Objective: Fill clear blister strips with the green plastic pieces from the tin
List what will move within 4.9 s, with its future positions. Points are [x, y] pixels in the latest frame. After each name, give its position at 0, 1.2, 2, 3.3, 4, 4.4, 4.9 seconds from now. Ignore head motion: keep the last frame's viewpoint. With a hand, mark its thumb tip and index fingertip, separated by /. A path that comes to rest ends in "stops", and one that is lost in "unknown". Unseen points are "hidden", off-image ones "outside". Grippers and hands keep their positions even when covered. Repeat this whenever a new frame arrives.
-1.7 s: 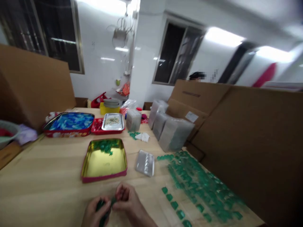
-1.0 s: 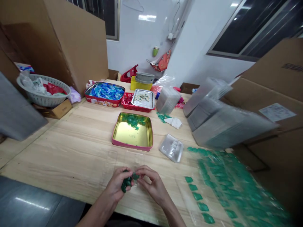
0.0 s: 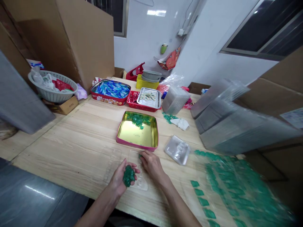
handful of green plastic pieces: [129, 175] [131, 183] [133, 187] [130, 177] [130, 181] [132, 185] [133, 186]
green plastic piece: hidden [139, 172] [141, 177] [140, 161] stops
left hand: [128, 158]/[135, 165] [138, 173]/[136, 171] [141, 179]/[139, 175] [126, 156]/[136, 163] [139, 172]/[136, 170] [140, 174]/[137, 173] [141, 176]/[138, 175]
right hand: [142, 158]/[139, 157] [141, 175]/[140, 170] [143, 178]/[141, 175] [136, 172]/[130, 168] [140, 171]/[139, 168] [140, 174]/[140, 170] [145, 177]/[144, 173]

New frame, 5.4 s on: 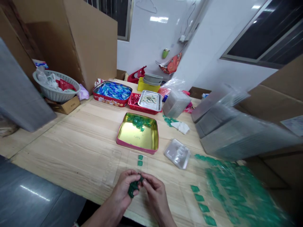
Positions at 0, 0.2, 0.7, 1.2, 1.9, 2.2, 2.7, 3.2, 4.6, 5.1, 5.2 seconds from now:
handful of green plastic pieces: [133, 188] [133, 189] [130, 183] [128, 184] [130, 189] [129, 190] [130, 189] [133, 173] [129, 183] [127, 185] [125, 182]
green plastic piece: [141, 178] [139, 180] [141, 182] [139, 168] stops
green plastic piece: hidden hidden hidden hidden [137, 179] [138, 180] [140, 186] [141, 176] hidden [140, 176] [140, 176]
left hand: [141, 178]/[137, 176] [138, 181]/[138, 177] [141, 183]/[137, 182] [125, 162]/[133, 173] [137, 177]/[137, 175] [138, 178]/[138, 178] [140, 191]/[138, 183] [138, 175]/[139, 174] [136, 167]/[138, 173] [135, 169]/[135, 173] [127, 161]/[133, 170]
right hand: [143, 181]/[142, 175] [143, 182]/[141, 177] [143, 183]/[142, 181] [141, 170]/[136, 168] [140, 179]/[137, 178] [141, 179]/[136, 176] [142, 188]/[141, 185] [143, 176]/[142, 177] [140, 182]/[138, 175] [145, 182]/[145, 180] [144, 185]/[144, 184]

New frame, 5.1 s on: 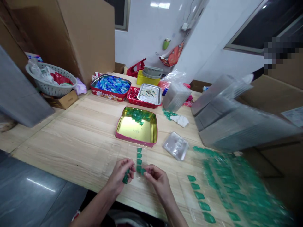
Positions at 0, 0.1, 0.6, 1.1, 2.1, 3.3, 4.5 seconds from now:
handful of green plastic pieces: [126, 177] [124, 174] [124, 176] [102, 171] [96, 171] [95, 172] [94, 176]
green plastic piece: [143, 171] [141, 174] [138, 175] [135, 176] stops
green plastic piece: hidden hidden hidden [114, 150] [107, 146] [102, 144] [102, 144]
green plastic piece: hidden hidden hidden hidden hidden [108, 155] [103, 149]
left hand: [133, 161]/[134, 165] [126, 154]/[132, 163] [121, 153]/[132, 161] [99, 151]/[108, 154] [90, 149]/[103, 154] [97, 153]/[100, 157] [104, 159]/[103, 161]
right hand: [143, 173]/[143, 172] [142, 175]/[142, 175] [134, 173]/[132, 172] [117, 151]/[115, 151] [109, 147]/[105, 146] [111, 157]/[106, 155] [104, 162]/[104, 161]

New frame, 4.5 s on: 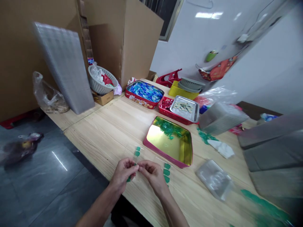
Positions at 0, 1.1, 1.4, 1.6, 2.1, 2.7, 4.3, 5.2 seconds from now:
green plastic piece: hidden [138, 169] [138, 167] [138, 170] [135, 158] stops
green plastic piece: hidden hidden hidden hidden hidden [130, 172] [134, 166] [136, 165]
left hand: [140, 165]/[137, 166] [139, 168]/[137, 167] [139, 165]/[135, 168] [139, 167]/[138, 171] [123, 154]/[129, 160] [126, 155]/[130, 158] [131, 165]/[130, 167] [133, 166]/[130, 168]
right hand: [138, 167]/[137, 166] [139, 171]/[136, 167] [139, 170]/[137, 166] [139, 171]/[140, 167] [136, 159]/[132, 160] [132, 174]/[127, 171] [138, 168]/[133, 169] unknown

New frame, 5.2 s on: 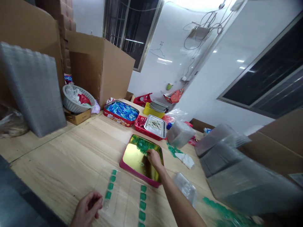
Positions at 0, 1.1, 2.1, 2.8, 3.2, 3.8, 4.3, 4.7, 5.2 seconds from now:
green plastic piece: hidden [113, 206] [108, 201] [107, 205] hidden hidden hidden hidden hidden
clear blister strip: [110, 187] [110, 187] [110, 187] [110, 187] [110, 187] [107, 190] [106, 191] [105, 195] [106, 196]
left hand: [104, 197]/[102, 201] [112, 209]/[111, 203] [106, 198]/[108, 199] [104, 208]/[109, 209] [106, 207]/[108, 214] [105, 210]/[108, 212] [104, 213]/[107, 216] [101, 220]/[105, 222] [102, 219]/[106, 219]

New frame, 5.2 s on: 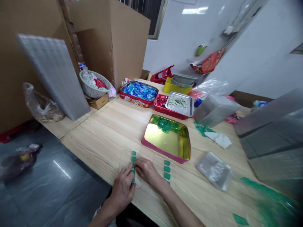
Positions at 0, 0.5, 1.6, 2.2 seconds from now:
right hand: [137, 167]/[133, 168] [145, 175]/[141, 171] [135, 160]/[131, 163] [136, 152]/[132, 155]

